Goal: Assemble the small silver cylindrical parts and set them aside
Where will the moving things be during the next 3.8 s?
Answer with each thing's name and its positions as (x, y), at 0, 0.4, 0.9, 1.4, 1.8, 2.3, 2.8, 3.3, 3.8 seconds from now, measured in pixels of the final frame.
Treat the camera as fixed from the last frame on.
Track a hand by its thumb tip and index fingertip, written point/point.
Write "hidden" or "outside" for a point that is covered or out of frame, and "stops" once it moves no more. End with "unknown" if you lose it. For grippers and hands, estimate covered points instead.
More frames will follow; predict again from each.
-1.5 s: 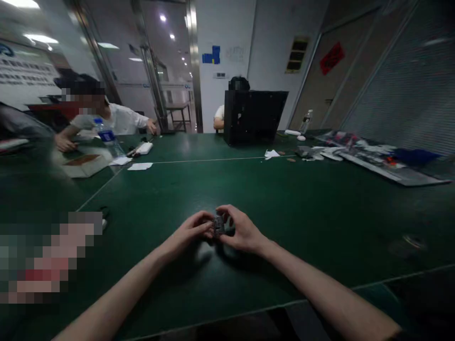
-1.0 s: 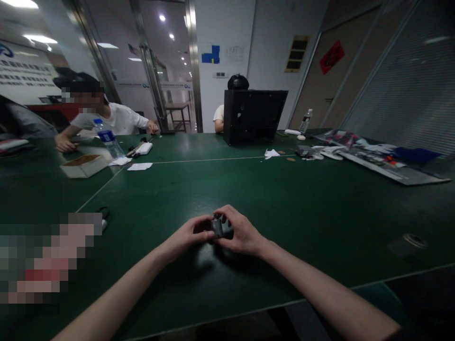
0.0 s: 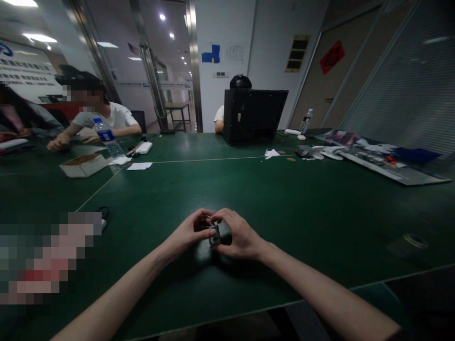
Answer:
left hand: (218, 233)/(216, 220) (214, 232)/(216, 216) (216, 232)/(213, 217) (214, 232)/(213, 215) (215, 237)/(218, 223) (215, 239)/(215, 231) stops
right hand: (216, 247)/(211, 224) (217, 246)/(212, 224) (217, 245)/(213, 223) (217, 244)/(211, 222) (220, 234)/(213, 230) (217, 233)/(216, 228) (228, 222)/(225, 221) (230, 234)/(226, 226) (224, 241)/(216, 220)

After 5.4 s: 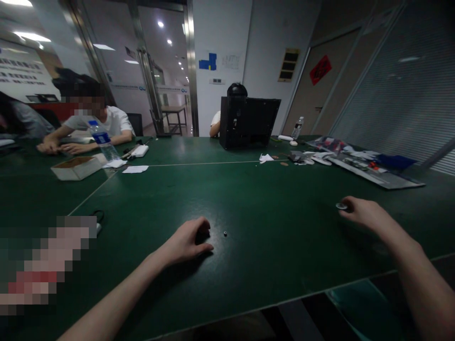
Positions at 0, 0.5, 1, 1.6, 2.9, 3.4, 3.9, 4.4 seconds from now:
tiny silver metal insert: (225, 233) (225, 233) (225, 233) hidden (213, 233) (221, 237) hidden hidden

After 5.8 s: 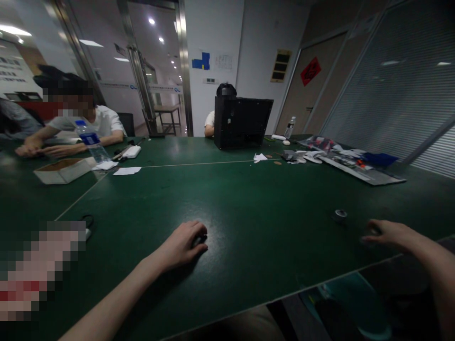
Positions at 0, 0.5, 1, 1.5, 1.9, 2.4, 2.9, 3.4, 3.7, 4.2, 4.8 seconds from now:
larger silver cylinder: (370, 237) (249, 234) (212, 238) (210, 238) (209, 238) (207, 238) (206, 237) (207, 236) (205, 233) (205, 231) (208, 235)
left hand: (207, 246)/(207, 237) (207, 247)/(207, 238) (202, 242)/(207, 236) (203, 230)/(205, 230) (209, 246)/(208, 234) (207, 245)/(207, 234) (206, 246)/(208, 234) (207, 244)/(206, 235) (206, 239)/(206, 232) (207, 237)/(205, 232) (206, 227)/(209, 229)
right hand: (368, 229)/(372, 228) (255, 242)/(243, 225) (214, 254)/(202, 228) (208, 259)/(204, 237) (208, 257)/(201, 235) (211, 253)/(204, 240) (210, 253)/(201, 237) (211, 254)/(204, 237) (209, 249)/(204, 235) (208, 248)/(204, 236) (209, 254)/(201, 222)

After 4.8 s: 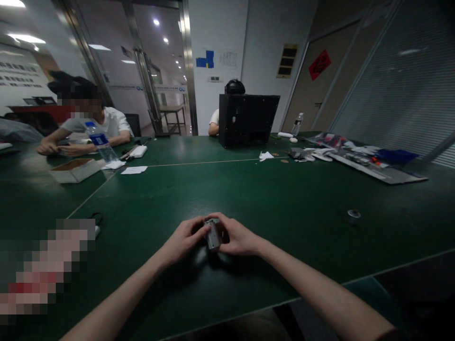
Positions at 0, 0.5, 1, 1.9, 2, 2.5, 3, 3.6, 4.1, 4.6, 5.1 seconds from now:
left hand: (211, 226)/(214, 228) (211, 220)/(210, 237) (209, 218)/(211, 236) (211, 226)/(210, 222) (212, 230)/(210, 224) (211, 230)/(214, 225) (212, 230)/(212, 219) (211, 227)/(213, 220) (212, 230)/(214, 224) (215, 233)/(218, 226) (212, 231)/(212, 218)

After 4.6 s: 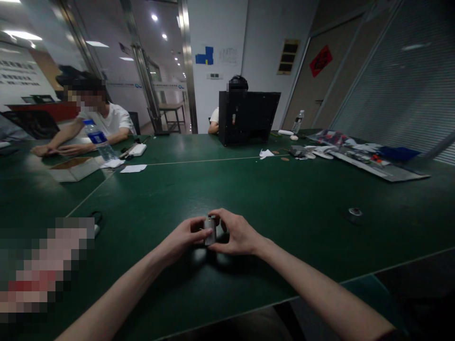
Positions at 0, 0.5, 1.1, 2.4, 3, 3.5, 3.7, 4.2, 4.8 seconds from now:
left hand: (215, 232)/(218, 225) (212, 229)/(211, 216) (212, 229)/(214, 218) (211, 216)/(210, 219) (212, 232)/(208, 213) (213, 240)/(208, 211) (214, 240)/(211, 213) (214, 241)/(216, 222) (215, 244)/(216, 234)
right hand: (212, 248)/(209, 217) (213, 250)/(208, 217) (212, 251)/(208, 218) (210, 245)/(208, 224) (215, 248)/(206, 218) (223, 239)/(207, 221) (218, 239)/(208, 221) (214, 239)/(211, 225) (215, 223)/(215, 223)

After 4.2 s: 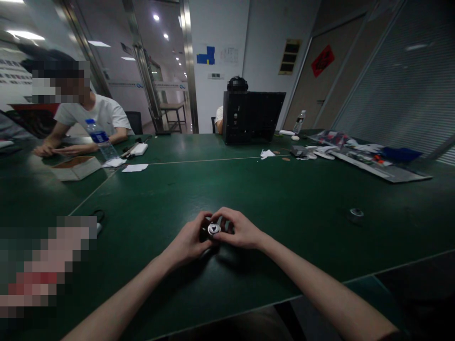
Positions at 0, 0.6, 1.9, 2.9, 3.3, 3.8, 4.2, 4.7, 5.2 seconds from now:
larger silver cylinder: (214, 230) (214, 231) (216, 233) (217, 233) (216, 234) (221, 234) (230, 229) (387, 242) (390, 233)
left hand: (216, 240)/(218, 221) (217, 243)/(217, 233) (218, 243)/(216, 233) (218, 245)/(217, 234) (215, 244)/(220, 229) (215, 242)/(223, 234) stops
right hand: (216, 238)/(213, 224) (216, 222)/(217, 222) (369, 232)/(374, 234) (262, 247)/(257, 249) (223, 253)/(226, 252) (224, 245)/(222, 225) (236, 230)/(236, 222) (379, 241)/(388, 234) (295, 230)/(292, 218)

